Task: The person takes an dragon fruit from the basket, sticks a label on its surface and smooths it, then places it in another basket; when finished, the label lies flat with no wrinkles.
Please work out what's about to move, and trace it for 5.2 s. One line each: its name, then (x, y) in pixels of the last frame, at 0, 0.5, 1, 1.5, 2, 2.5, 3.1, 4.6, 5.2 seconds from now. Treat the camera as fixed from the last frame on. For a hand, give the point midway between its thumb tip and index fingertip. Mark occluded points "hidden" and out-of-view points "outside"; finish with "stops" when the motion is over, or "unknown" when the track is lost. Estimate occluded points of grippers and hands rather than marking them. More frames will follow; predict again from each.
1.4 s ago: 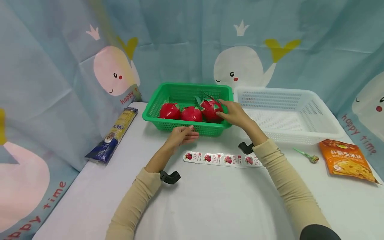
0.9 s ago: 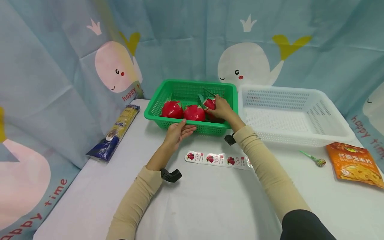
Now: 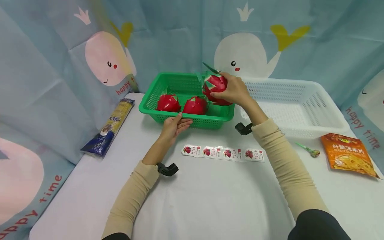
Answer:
red dragon fruit with teal-green leaves: (217, 89) (236, 138) (226, 167) (224, 169) (227, 167) stops
white label backing strip: (223, 153) (223, 153) (223, 153) (223, 153) (223, 153) (223, 150) (226, 147) (261, 146) (235, 144)
dragon fruit sticker label: (191, 151) (191, 151) (191, 151) (191, 151) (191, 151) (191, 151) (197, 143) (219, 134) (228, 130)
dragon fruit sticker label: (211, 153) (211, 153) (211, 153) (211, 153) (211, 153) (211, 153) (217, 146) hidden (226, 143)
left hand: (179, 116) (180, 115) (181, 114) (180, 115) (182, 115) (181, 130) (186, 135) (212, 126) (198, 128)
right hand: (212, 83) (230, 134) (219, 166) (214, 168) (238, 145) (239, 151) (245, 150) (219, 134) (229, 125)

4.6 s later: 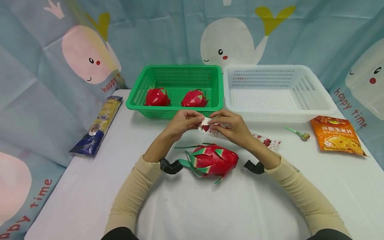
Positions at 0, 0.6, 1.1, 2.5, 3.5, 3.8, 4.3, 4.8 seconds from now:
white label backing strip: (249, 136) (226, 135) (226, 139) stops
dragon fruit sticker label: (208, 127) (217, 121) (220, 124) (230, 167) (229, 164) (227, 164) stops
left hand: (200, 118) (187, 122) (199, 119) (216, 171) (219, 165) (216, 166) (213, 169) (212, 169)
right hand: (206, 126) (217, 117) (218, 117) (232, 157) (231, 156) (229, 158) (230, 162) (229, 163)

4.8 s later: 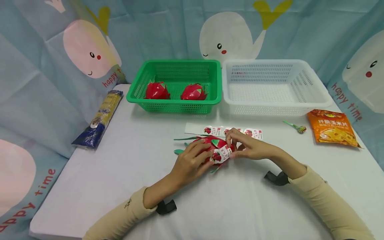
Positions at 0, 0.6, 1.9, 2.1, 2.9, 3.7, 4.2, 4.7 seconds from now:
red dragon fruit with teal-green leaves: (212, 149) (212, 148) (208, 153) (208, 153) (286, 79) (288, 94) (289, 94) (292, 92)
dragon fruit sticker label: (221, 155) (222, 155) (217, 159) (217, 160) (290, 88) (295, 95) (295, 94) (299, 92)
left hand: (210, 160) (212, 159) (160, 102) (159, 102) (160, 102) (160, 102) (163, 103) (162, 91)
right hand: (226, 154) (222, 158) (194, 157) (194, 157) (282, 65) (291, 82) (294, 81) (294, 76)

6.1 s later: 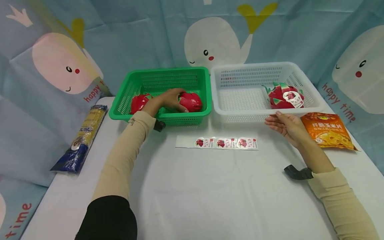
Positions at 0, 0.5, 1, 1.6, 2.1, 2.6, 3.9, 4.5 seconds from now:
red dragon fruit with light green leaves: (189, 102) (187, 97) (194, 107) (202, 156) (201, 158) stops
white label backing strip: (217, 143) (217, 143) (217, 143) (217, 143) (217, 143) (217, 144) (227, 135) (225, 134)
dragon fruit sticker label: (204, 143) (204, 143) (204, 143) (204, 143) (204, 143) (204, 143) (213, 134) (215, 135)
left hand: (183, 102) (180, 96) (188, 109) (195, 160) (195, 159) (182, 136) (199, 125) (201, 125)
right hand: (272, 114) (272, 113) (272, 113) (271, 114) (233, 134) (225, 141) (208, 130) (210, 132)

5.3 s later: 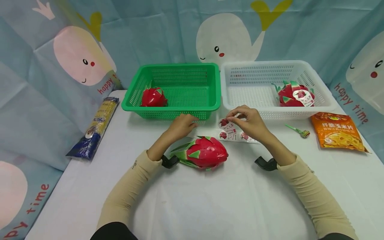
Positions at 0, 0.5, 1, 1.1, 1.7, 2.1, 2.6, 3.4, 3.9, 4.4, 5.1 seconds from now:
white label backing strip: (226, 135) (216, 135) stops
dragon fruit sticker label: (227, 125) (221, 132) (214, 132) (214, 137) (214, 152) (215, 150) (214, 150) (214, 149) (214, 150) (213, 151) (209, 151)
left hand: (197, 123) (213, 126) (202, 130) (202, 137) (201, 157) (210, 153) (209, 152) (205, 154) (203, 145) (198, 137) (163, 108)
right hand: (224, 119) (216, 124) (221, 128) (219, 132) (213, 142) (213, 142) (212, 142) (212, 147) (212, 150) (212, 148) (191, 157)

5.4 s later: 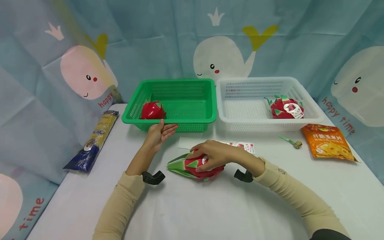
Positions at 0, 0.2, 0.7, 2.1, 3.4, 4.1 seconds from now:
red dragon fruit with light green leaves: (203, 165) (208, 161) (246, 106) (260, 109) stops
red dragon fruit with green tips: (153, 111) (153, 111) (153, 111) (153, 111) (153, 111) (177, 103)
dragon fruit sticker label: (206, 159) (211, 157) (256, 105) (264, 111) (261, 108) (261, 108)
left hand: (162, 120) (163, 121) (163, 121) (163, 121) (143, 103) (171, 103)
right hand: (188, 167) (194, 162) (239, 97) (253, 98) (270, 121) (269, 119)

